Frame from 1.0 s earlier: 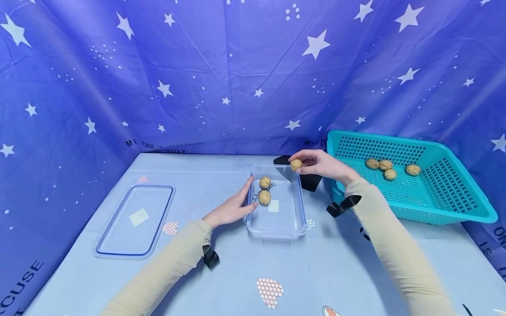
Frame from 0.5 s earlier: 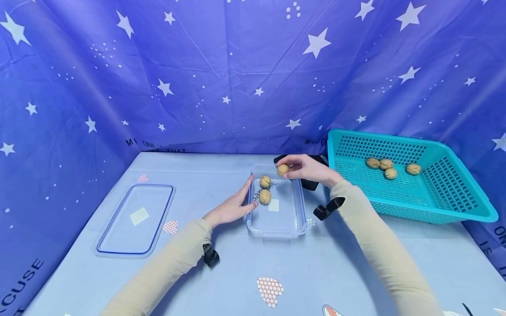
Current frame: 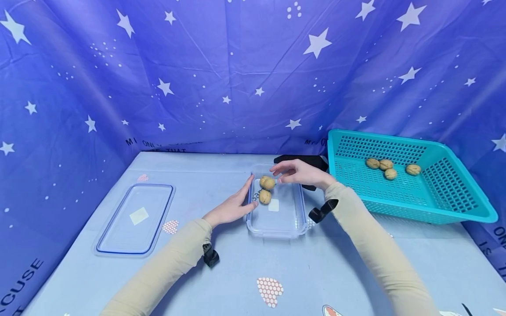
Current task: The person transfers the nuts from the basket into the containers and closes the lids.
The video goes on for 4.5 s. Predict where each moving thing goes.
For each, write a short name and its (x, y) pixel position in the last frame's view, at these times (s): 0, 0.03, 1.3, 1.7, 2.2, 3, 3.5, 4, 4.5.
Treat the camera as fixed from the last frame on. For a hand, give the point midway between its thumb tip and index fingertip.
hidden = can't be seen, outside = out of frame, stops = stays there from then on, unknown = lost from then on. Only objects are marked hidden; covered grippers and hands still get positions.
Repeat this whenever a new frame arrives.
right hand: (279, 176) (279, 177) (299, 166) (310, 162) (325, 158) (350, 156) (360, 157) (366, 158) (373, 156)

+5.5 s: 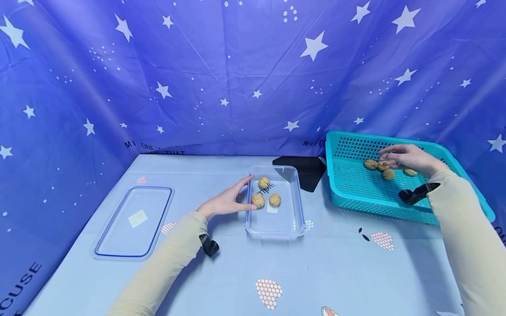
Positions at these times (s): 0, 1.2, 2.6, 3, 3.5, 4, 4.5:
tan walnut: (388, 175) (388, 175) (382, 169) (383, 164) (381, 160) (384, 159) (380, 161)
right hand: (387, 153) (398, 168) (385, 167) (387, 161) stops

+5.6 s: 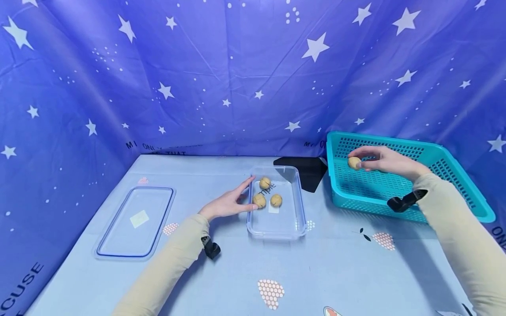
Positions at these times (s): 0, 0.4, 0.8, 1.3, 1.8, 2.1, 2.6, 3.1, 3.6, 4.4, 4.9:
tan walnut: (354, 162) (346, 164) (338, 166) (328, 167) (316, 171) (307, 174) (292, 178) (271, 191) stops
right hand: (359, 161) (350, 162) (341, 163) (330, 165) (318, 169) (309, 172) (294, 176) (291, 176) (301, 174) (319, 168) (333, 164)

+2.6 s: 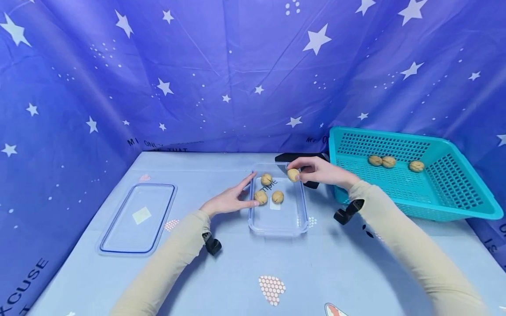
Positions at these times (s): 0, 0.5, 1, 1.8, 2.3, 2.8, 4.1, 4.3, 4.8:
tan walnut: (293, 175) (271, 188) stops
right hand: (295, 173) (293, 173) (302, 171) (321, 165) (335, 160) (350, 154) (378, 145) (382, 145) (388, 147)

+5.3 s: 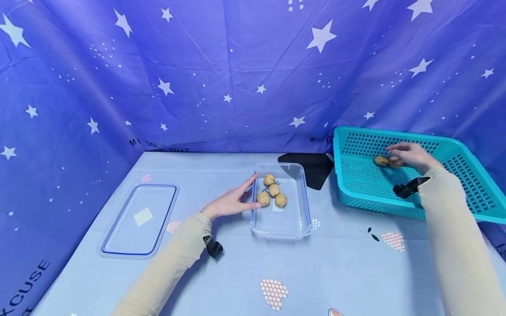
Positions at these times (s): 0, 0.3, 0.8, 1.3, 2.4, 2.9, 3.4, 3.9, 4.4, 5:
tan walnut: (381, 162) (381, 162) (372, 164) (364, 170) (366, 158) (364, 156) (358, 157) (346, 160) (336, 162) (318, 174)
right hand: (394, 150) (390, 153) (381, 161) (369, 169) (371, 158) (370, 153) (363, 155) (351, 158) (340, 160) (322, 171)

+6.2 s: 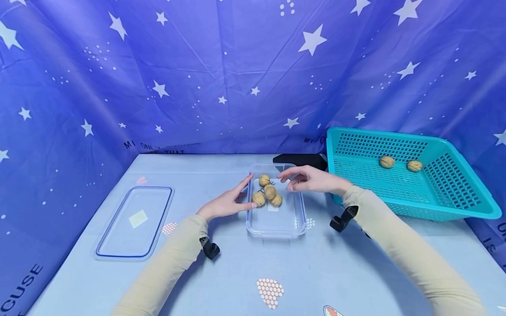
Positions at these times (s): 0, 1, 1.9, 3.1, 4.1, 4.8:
right hand: (288, 184) (307, 179) (332, 168) (369, 149) (386, 145) (393, 150)

